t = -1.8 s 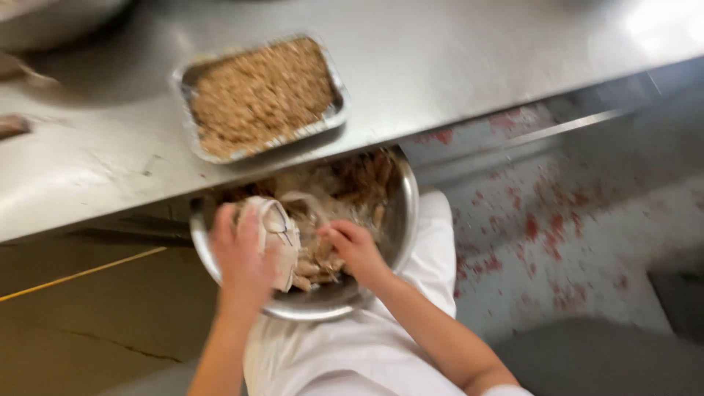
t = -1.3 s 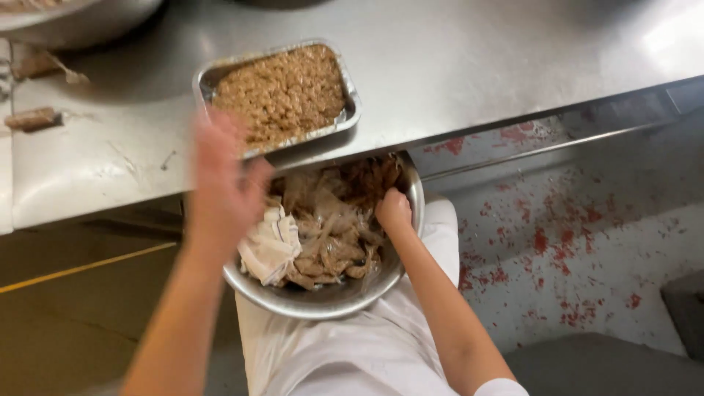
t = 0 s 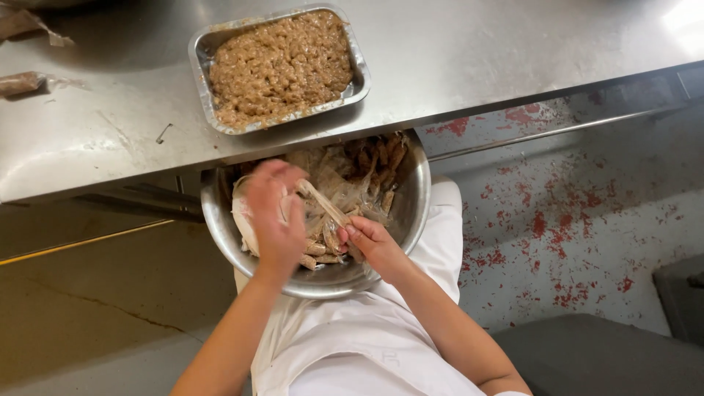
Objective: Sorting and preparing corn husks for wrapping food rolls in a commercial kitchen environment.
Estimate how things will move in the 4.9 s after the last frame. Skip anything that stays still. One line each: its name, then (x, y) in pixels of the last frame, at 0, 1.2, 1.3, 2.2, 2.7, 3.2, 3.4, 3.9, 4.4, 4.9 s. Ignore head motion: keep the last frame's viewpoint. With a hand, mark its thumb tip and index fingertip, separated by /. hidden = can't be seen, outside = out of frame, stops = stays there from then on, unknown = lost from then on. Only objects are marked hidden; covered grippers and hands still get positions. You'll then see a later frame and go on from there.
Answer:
thin metal pin: (164, 133) (164, 133) (164, 133) (164, 133) (164, 133) hidden hidden hidden (187, 155) hidden
small roll in clear wrapper: (352, 242) (334, 224) (341, 219) (316, 244) (321, 245) (323, 226) (329, 216) (321, 216) (319, 220) (320, 222)
left hand: (294, 190)/(296, 167) (326, 209)/(337, 214) (339, 226)/(347, 235) (316, 223)/(325, 228) (310, 223)/(317, 233) (188, 134)/(187, 141) (219, 165)/(207, 155) (205, 159)/(203, 155) (174, 147)/(174, 144) (211, 171)/(212, 168)
right hand: (347, 226)/(341, 238) (336, 209)/(342, 218) (334, 199)/(330, 201) (315, 236)/(311, 233) (319, 234)/(317, 231) (332, 222)/(330, 220) (346, 206)/(345, 208) stops

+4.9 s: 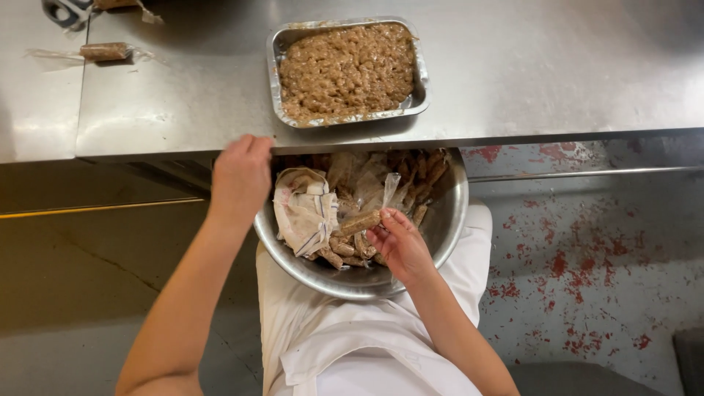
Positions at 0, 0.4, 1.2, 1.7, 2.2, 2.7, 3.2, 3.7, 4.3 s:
white striped cloth: (305, 211) (305, 211) (305, 211) (305, 211) (305, 211) (338, 224) (331, 228) (324, 228) (324, 228)
small roll in clear wrapper: (359, 223) (376, 239) (370, 245) (363, 254) (365, 268) (358, 243) hidden hidden hidden
small roll in clear wrapper: hidden hidden hidden hidden hidden hidden hidden (416, 207) (383, 243)
left hand: (268, 158)/(269, 156) (373, 225)/(379, 222) (366, 242)/(368, 239) (362, 254)/(363, 245) (342, 213)/(345, 207) (360, 236)/(359, 243) (359, 238)/(366, 215) (405, 205)/(403, 179) (398, 205)/(399, 226)
right hand: (385, 214)/(382, 213) (382, 219)/(383, 219) (367, 241)/(366, 238) (362, 251)/(368, 240) (365, 248)/(359, 252) (358, 248)/(355, 253) (400, 199)/(391, 172) (420, 177)/(405, 185) (386, 223)/(373, 217)

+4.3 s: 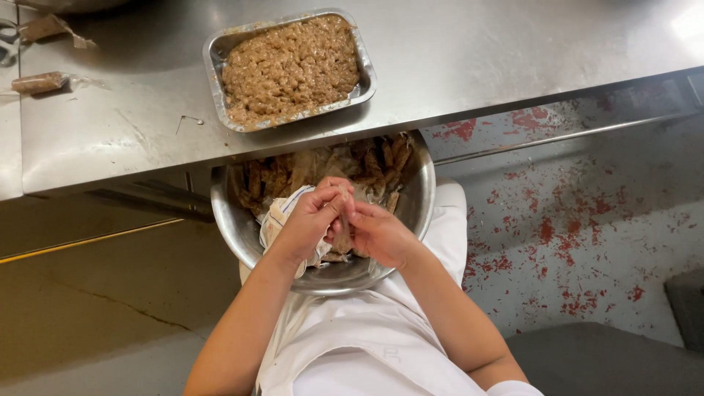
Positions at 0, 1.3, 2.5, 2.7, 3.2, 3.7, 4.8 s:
thin metal pin: (188, 120) (188, 120) (188, 120) (195, 122) hidden hidden (180, 88)
small roll in clear wrapper: (342, 233) (425, 209) (314, 249) (319, 252) (333, 219) (344, 238) (347, 228)
left hand: (348, 193)/(352, 214) (389, 198)/(389, 187) (230, 149)/(228, 137) (190, 141)/(181, 118) (220, 172)/(225, 172) (314, 215)/(327, 221) (202, 132)/(196, 124)
right hand: (345, 213)/(332, 209) (434, 217)/(427, 223) (324, 236)/(324, 234) (332, 234)/(331, 235) (354, 207)/(352, 209) (362, 213)/(357, 216) (361, 216)/(356, 214)

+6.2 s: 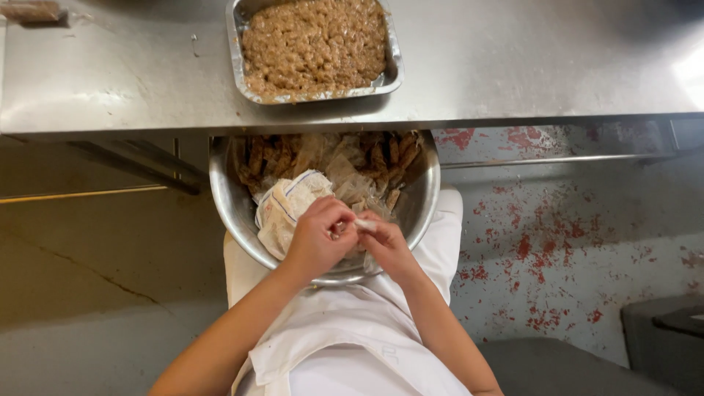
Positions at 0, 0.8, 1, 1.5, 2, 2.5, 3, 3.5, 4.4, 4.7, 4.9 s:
white striped cloth: (288, 209) (325, 213) (330, 218) (290, 239) (290, 239) (290, 239) (290, 239) (292, 211) (293, 217) stops
small roll in clear wrapper: (352, 234) (329, 244) (357, 223) hidden hidden hidden hidden hidden hidden hidden hidden
small roll in clear wrapper: hidden hidden hidden hidden hidden (362, 215) (350, 262) (346, 238) (412, 210) (367, 204) (356, 246)
left hand: (353, 225)/(353, 223) (308, 208)/(314, 223) (313, 188)/(309, 170) (254, 55)/outside (353, 232)/(358, 220) (367, 193)/(377, 193) (314, 176)/(328, 200) (338, 229)/(343, 219) (373, 215)/(367, 176) (383, 232)/(382, 252) (340, 231)/(350, 235)
right hand: (355, 236)/(347, 222) (326, 248)/(319, 256) (357, 218)/(349, 218) (403, 203)/(385, 183) (387, 192)/(384, 192) (374, 198)/(368, 196) (348, 243)/(339, 250) (345, 227)/(342, 229) (419, 215)/(413, 216) (382, 199)/(378, 200) (369, 219)/(366, 224)

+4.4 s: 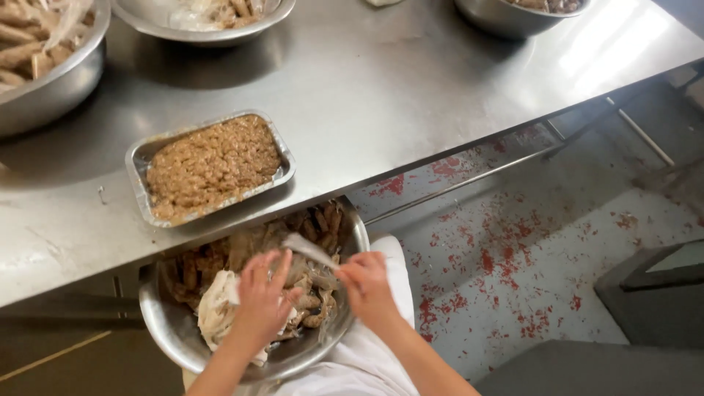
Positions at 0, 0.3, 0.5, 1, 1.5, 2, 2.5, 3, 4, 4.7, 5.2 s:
white striped cloth: (227, 311) (227, 311) (227, 311) (227, 311) (227, 311) (227, 311) (227, 311) (227, 311) (227, 311) (253, 315) (282, 312)
small roll in clear wrapper: (333, 271) (286, 279) (288, 321) (274, 341) (279, 309) (293, 294) (276, 309) (291, 304) (284, 319) (297, 323) (293, 310)
left hand: (297, 286)/(287, 252) (300, 301)/(307, 320) (270, 311)/(279, 312) (101, 233)/(94, 216) (112, 243)/(107, 230) (133, 236)/(118, 221) (240, 301)/(258, 293) (104, 218)/(119, 215) (281, 317)/(281, 314) (245, 295)/(235, 279) (280, 299)/(287, 300)
right hand: (340, 273)/(337, 276) (304, 269)/(298, 271) (293, 291)/(293, 297) (283, 316)/(283, 320) (288, 293)/(288, 298) (311, 276)/(310, 278) (291, 284)/(289, 288) (303, 285)/(298, 289) (286, 314)/(290, 303) (291, 308)/(283, 314) (295, 308)/(304, 321)

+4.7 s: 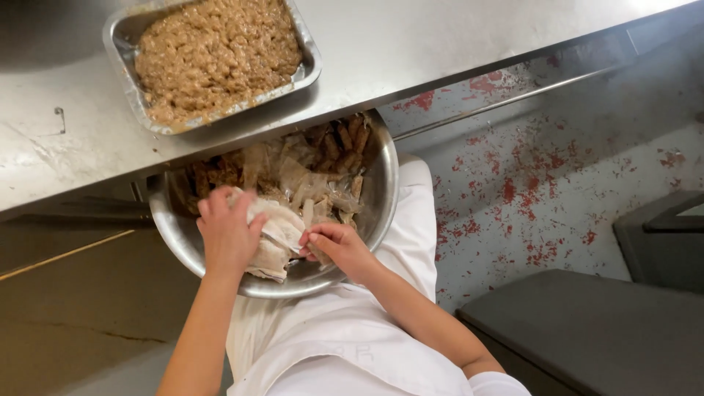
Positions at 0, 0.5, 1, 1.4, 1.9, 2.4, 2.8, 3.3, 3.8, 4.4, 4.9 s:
white striped cloth: (271, 236) (301, 237) (275, 218) (275, 218) (275, 218) (275, 218) (275, 218) (268, 201) (264, 196) (276, 240) (249, 224)
small roll in clear wrapper: (318, 251) (315, 241) (340, 204) hidden hidden hidden hidden hidden hidden hidden hidden
small roll in clear wrapper: hidden hidden hidden hidden hidden (358, 184) (321, 245) (307, 251) (326, 236) (325, 224) (291, 229)
left hand: (262, 217)/(250, 201) (301, 229)/(309, 231) (325, 206)/(331, 189) (376, 164)/(381, 148) (366, 146)/(366, 139) (355, 187)/(348, 172) (271, 161)/(288, 176) (281, 243)/(289, 219) (318, 232)/(309, 231) (280, 230)/(263, 192) (279, 217)/(288, 231)
right hand: (312, 236)/(304, 241) (318, 239)/(327, 253) (346, 198)/(333, 191) (338, 209)/(331, 206) (351, 193)/(340, 195) (355, 166)/(356, 177) (319, 208)/(315, 213) (301, 228)/(289, 231) (326, 226)/(326, 232) (322, 211)/(326, 220) (291, 225)/(288, 221)

